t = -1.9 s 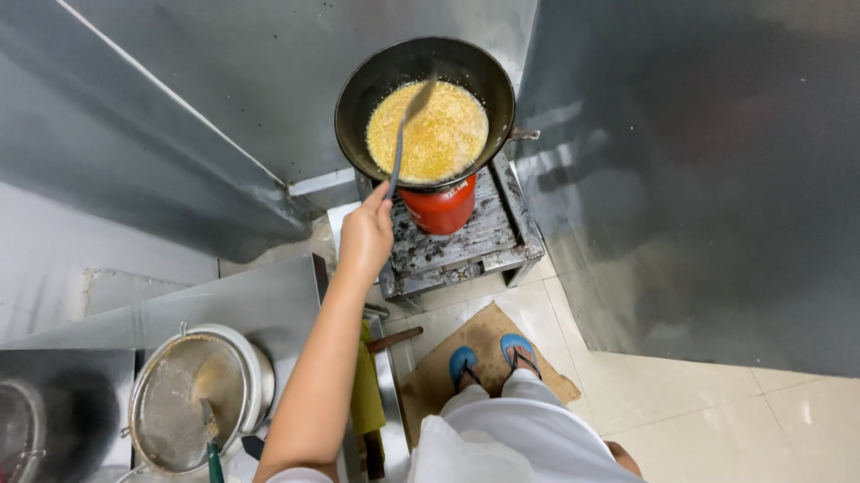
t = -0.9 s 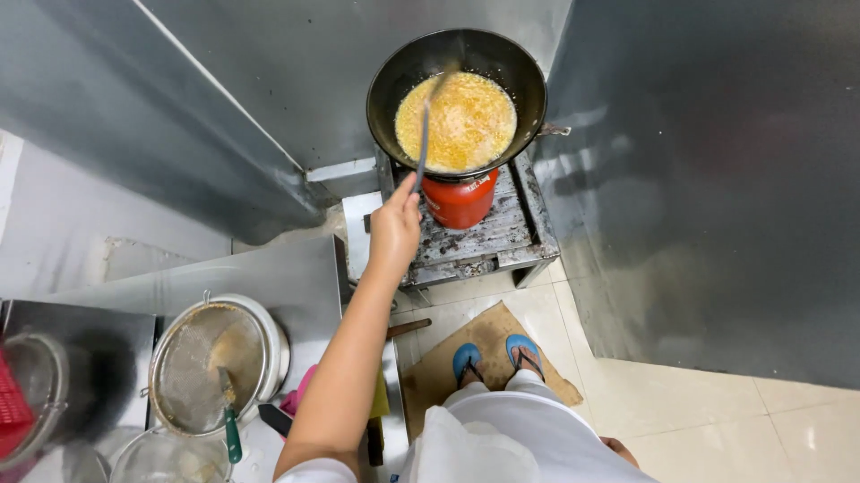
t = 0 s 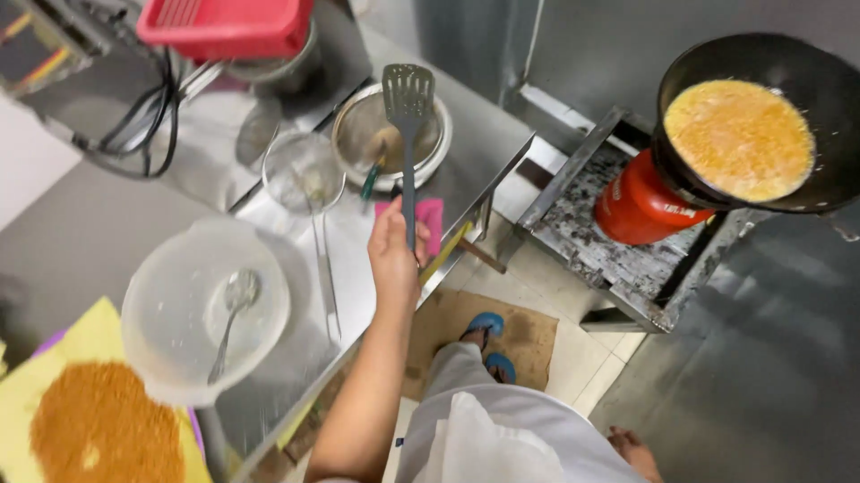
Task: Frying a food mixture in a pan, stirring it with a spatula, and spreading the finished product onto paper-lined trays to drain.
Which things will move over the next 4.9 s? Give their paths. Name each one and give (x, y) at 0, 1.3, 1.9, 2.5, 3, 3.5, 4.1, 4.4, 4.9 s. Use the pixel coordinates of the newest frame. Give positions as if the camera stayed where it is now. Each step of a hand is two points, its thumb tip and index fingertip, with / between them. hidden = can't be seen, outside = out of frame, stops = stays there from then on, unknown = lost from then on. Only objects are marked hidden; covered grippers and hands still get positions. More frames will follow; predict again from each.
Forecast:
yellow paper with fried crumbs: (97, 416) (97, 416) (121, 432) (102, 446) (80, 442) (84, 454) (108, 446) stops
left hand: (398, 213)/(407, 196) outside outside outside outside outside outside outside outside
right hand: (610, 424)/(606, 426) outside/(224, 456) (189, 480)/(171, 451) outside/(146, 469) (121, 473)/(131, 443) outside/(163, 472) outside outside outside

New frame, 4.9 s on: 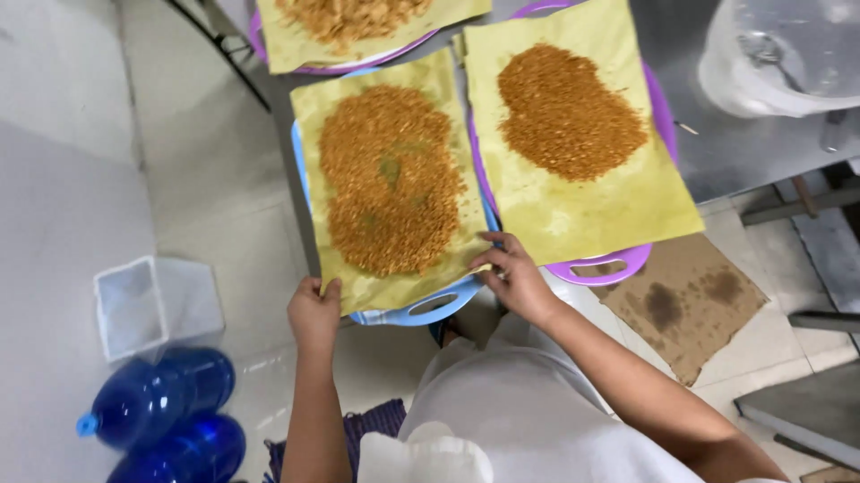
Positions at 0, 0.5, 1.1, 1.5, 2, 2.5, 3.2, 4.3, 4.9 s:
oil-soaked yellow paper with fried crumbs: (390, 185) (394, 165) (391, 178) (385, 164) (385, 165) (393, 188) (386, 156) (386, 163) (391, 170)
left hand: (337, 284)/(330, 287) (397, 242)/(391, 246) (350, 283)/(336, 283) (313, 222)/(295, 209) (311, 238)/(296, 230) (330, 251)/(322, 254) (393, 238)/(363, 215) (368, 271)/(370, 264) (360, 277)/(363, 272)
right hand: (482, 273)/(470, 263) (432, 268)/(420, 266) (480, 268)/(469, 260) (455, 195)/(446, 187) (474, 204)/(460, 194) (470, 242)/(462, 230) (388, 221)/(387, 221) (412, 89)/(409, 85) (428, 63)/(429, 54)

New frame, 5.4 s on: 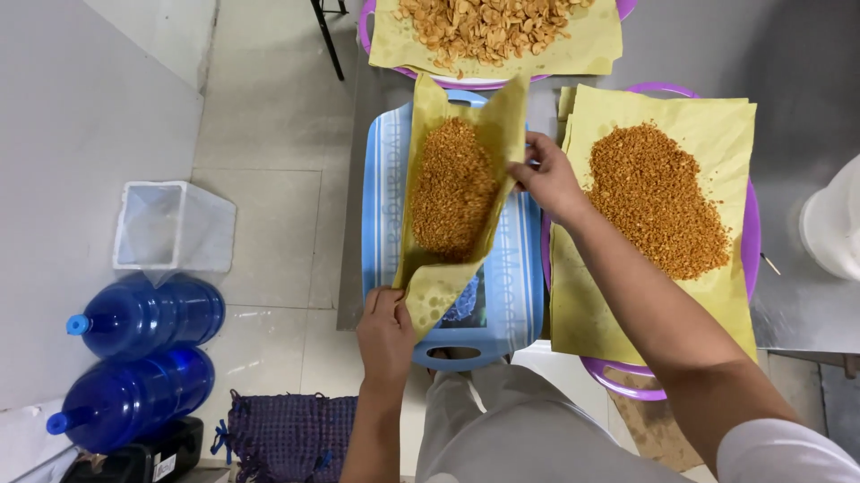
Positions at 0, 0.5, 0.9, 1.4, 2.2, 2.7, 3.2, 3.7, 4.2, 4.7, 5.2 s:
oil-soaked yellow paper with fried crumbs: (454, 201) (446, 197) (460, 198) (446, 194) (448, 197) (448, 196) (438, 226) stops
left hand: (397, 301)/(401, 297) (400, 300)/(404, 297) (424, 312)/(422, 307) (432, 320)/(427, 308) (435, 316)/(415, 279) (445, 323)/(416, 278) (592, 288)/(581, 247) (577, 167)/(557, 133) (608, 137)/(601, 123) (593, 160)/(584, 140) (614, 250)/(610, 218)
right hand: (511, 167)/(512, 144) (502, 162)/(506, 148) (539, 186)/(549, 147) (457, 227)/(442, 196) (692, 267)/(721, 228) (673, 282)/(702, 225) (730, 218)/(735, 195) (719, 161)/(754, 131) (719, 152)/(719, 163) (730, 185)/(733, 180) (693, 241)/(694, 219)

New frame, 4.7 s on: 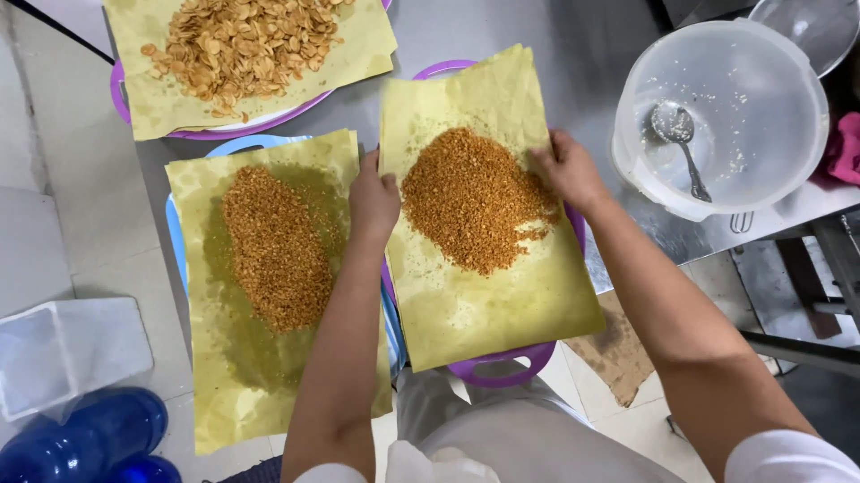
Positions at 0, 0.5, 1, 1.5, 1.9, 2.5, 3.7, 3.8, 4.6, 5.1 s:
yellow paper with fried crumbs: (481, 215) (471, 225) (472, 229) (466, 191) (467, 178) (475, 220) (473, 209) stops
oil-soaked yellow paper with fried crumbs: (275, 284) (275, 284) (275, 284) (275, 284) (275, 284) (275, 284) (292, 277) (289, 283) (293, 281) (263, 264)
left hand: (390, 177)/(379, 156) (440, 260)/(430, 227) (430, 318)/(387, 261) (395, 218)/(399, 196) (399, 202)/(400, 180) (417, 325)/(406, 291) (239, 399)/(232, 393) (237, 399)/(232, 393) (257, 395)/(255, 386) (280, 389)/(261, 371)
right hand: (535, 153)/(541, 143) (514, 222)/(512, 198) (537, 286)/(544, 244) (559, 181)/(555, 161) (575, 164)/(569, 152) (566, 263)/(579, 220) (364, 347)/(360, 295) (372, 379)/(360, 314) (387, 400)/(369, 378) (245, 384)/(258, 379)

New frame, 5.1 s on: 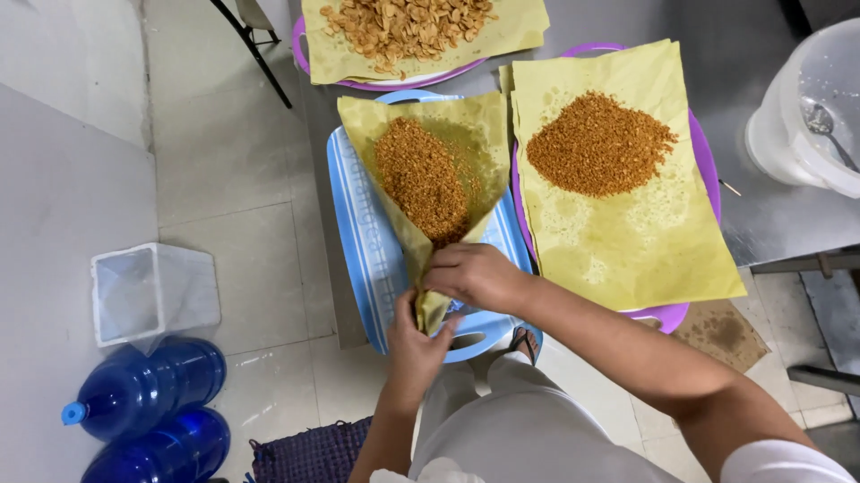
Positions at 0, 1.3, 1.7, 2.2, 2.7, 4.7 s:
oil-soaked yellow paper with fried crumbs: (433, 195) (392, 218) (377, 212) (565, 193) (683, 159) (684, 86)
left hand: (439, 308)/(418, 292) (413, 332)/(399, 333) (331, 352)/(323, 346) (399, 222)/(432, 180) (651, 59)/(684, 66) unknown
right hand: (427, 290)/(434, 290) (387, 147)/(381, 145) (423, 122)/(419, 119) (634, 181)/(627, 177) (663, 202)/(653, 196) (672, 171)/(675, 173)

